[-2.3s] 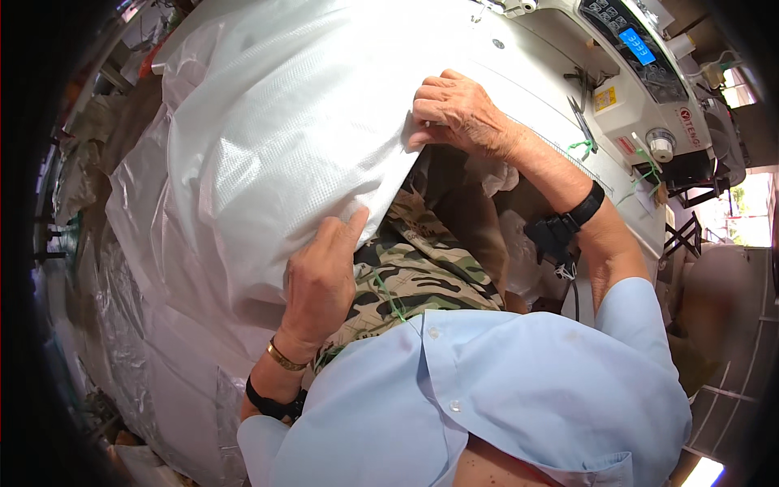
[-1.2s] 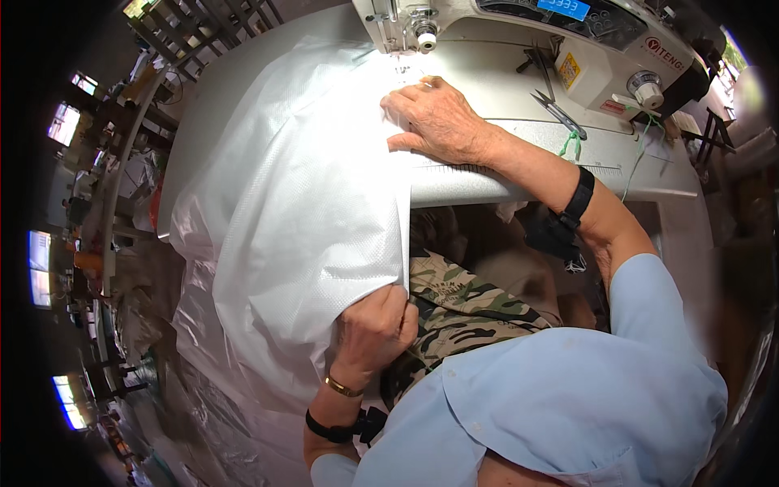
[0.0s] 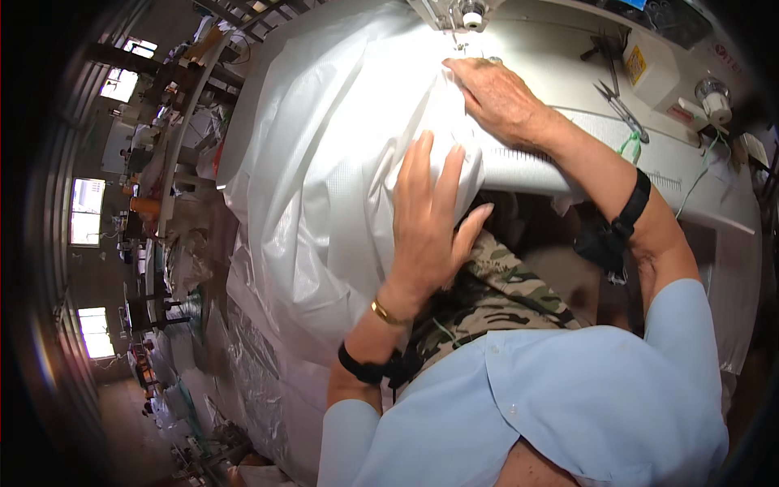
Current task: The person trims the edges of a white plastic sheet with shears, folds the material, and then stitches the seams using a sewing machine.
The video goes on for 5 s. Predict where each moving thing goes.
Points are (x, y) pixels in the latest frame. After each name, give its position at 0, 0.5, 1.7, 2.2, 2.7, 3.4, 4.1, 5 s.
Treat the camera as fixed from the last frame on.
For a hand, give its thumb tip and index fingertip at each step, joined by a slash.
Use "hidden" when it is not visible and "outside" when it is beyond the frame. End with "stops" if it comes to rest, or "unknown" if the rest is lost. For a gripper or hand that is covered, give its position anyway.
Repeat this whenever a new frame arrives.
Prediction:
white woven plastic sheet: (335, 170) (352, 183) (366, 191) (377, 215) (375, 223) (381, 221) (374, 242) (377, 243)
left hand: (478, 211)/(453, 154) (396, 311)/(393, 306) (374, 332)/(366, 318) (427, 327)/(423, 317) (445, 329)/(440, 319) (363, 313)/(370, 315) (428, 333)/(408, 342) (450, 332)/(454, 324)
right hand: (467, 87)/(457, 71) (501, 214)/(494, 197) (487, 184)/(448, 182) (551, 255)/(561, 253) (444, 308)/(436, 303) (478, 171)/(471, 160) (465, 362)/(463, 356) (469, 381)/(472, 372)

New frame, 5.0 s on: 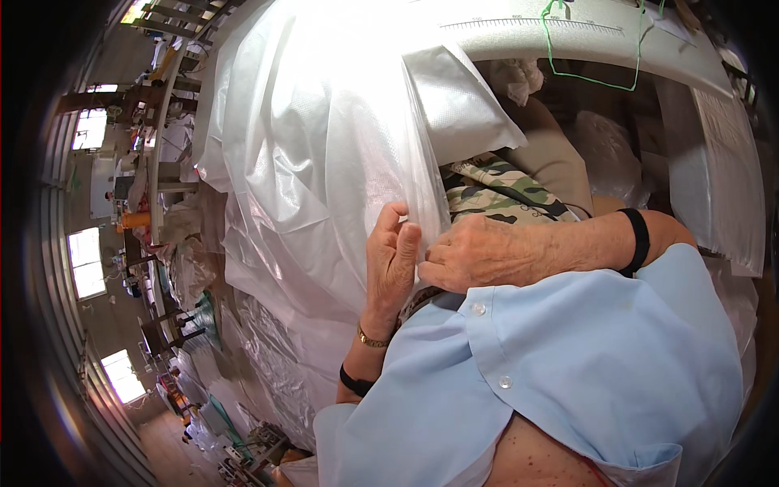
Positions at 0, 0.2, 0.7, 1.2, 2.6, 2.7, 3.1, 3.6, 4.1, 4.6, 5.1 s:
white woven plastic sheet: (323, 140) (319, 144) (319, 166) (295, 183) (292, 161) (292, 167) (295, 187) (298, 205) (289, 198) (286, 197) (287, 171)
left hand: (417, 219)/(423, 215) (417, 212)/(421, 217) (415, 211)/(422, 199) (429, 212)/(428, 184) (408, 205)/(408, 212) (409, 206)/(409, 213) (419, 212)/(416, 222) (397, 212)/(381, 187) (385, 196)/(373, 174) (378, 204)/(385, 183) (380, 211)/(382, 192)
right hand: (454, 280)/(454, 266) (459, 274)/(469, 256) (507, 153)/(510, 147) (438, 201)/(432, 193) (418, 176)/(417, 165) (413, 175)/(411, 166) (430, 187)/(420, 186) (406, 185)/(402, 179) (389, 168)/(384, 157) (393, 121)/(394, 85) (389, 76)/(382, 40)

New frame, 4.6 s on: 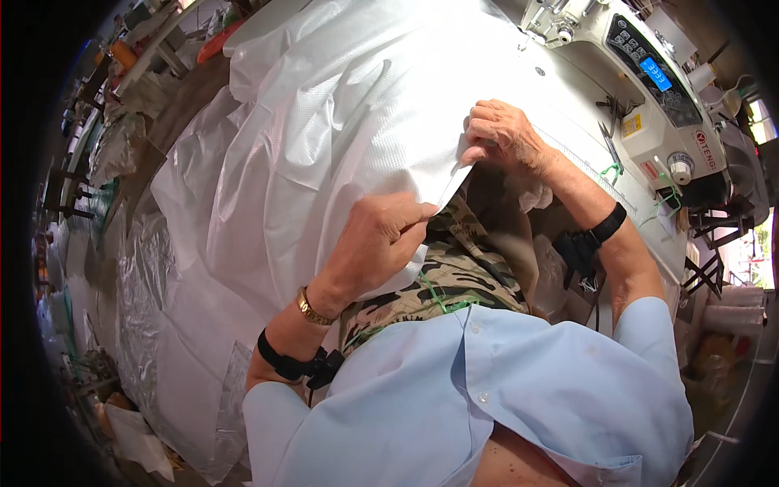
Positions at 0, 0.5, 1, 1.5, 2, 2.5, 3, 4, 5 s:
white woven plastic sheet: (323, 152) (338, 130) (379, 91) (390, 73) (381, 70) (375, 76) (337, 75) (401, 53) (400, 55)
left hand: (418, 225)/(435, 212) (403, 229)/(418, 215) (439, 240)/(430, 243) (445, 201)/(437, 203) (475, 143)/(471, 147) (499, 102)/(495, 105) (500, 91)/(497, 86) (500, 90)/(497, 89) (493, 86)/(490, 85)
right hand: (463, 166)/(483, 141) (479, 129)/(493, 99) (479, 92)/(499, 74) (485, 91)/(506, 81) (487, 93)/(505, 65) (520, 74)/(513, 70) (523, 80)/(523, 80) (518, 81)/(515, 77) (516, 74)/(504, 75)

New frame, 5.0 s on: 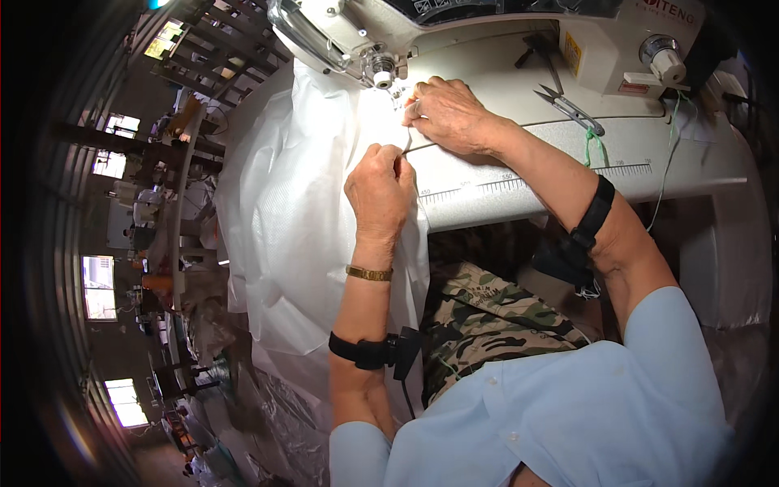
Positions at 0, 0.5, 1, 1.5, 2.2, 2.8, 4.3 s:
white woven plastic sheet: (310, 219) (312, 218) (312, 224) (307, 234) (336, 224) (335, 278) (280, 327)
left hand: (403, 161)/(400, 163) (394, 147)/(393, 148) (399, 135)/(397, 139) (396, 132)/(394, 134) (281, 190)/(278, 185) (252, 346)/(250, 345) (202, 473)/(179, 476)
right hand: (416, 121)/(412, 125) (417, 123)/(411, 120) (417, 122)/(419, 115) (425, 123)/(424, 115) (433, 131)/(425, 120) (434, 95)/(434, 95) (377, 293)/(387, 271)

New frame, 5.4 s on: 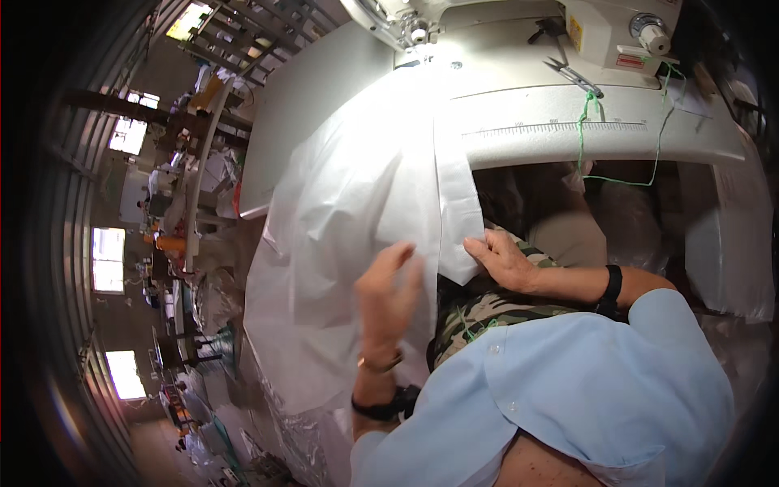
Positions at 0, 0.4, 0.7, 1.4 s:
white woven plastic sheet: (347, 231) (369, 229) (366, 225) (351, 212)
left hand: (417, 263)/(406, 251) (437, 275)/(429, 257) (379, 283)/(385, 277) (281, 203)/(305, 213)
right hand: (465, 244)/(473, 257) (498, 238)/(505, 251) (512, 218)/(527, 226) (415, 151)/(413, 149)

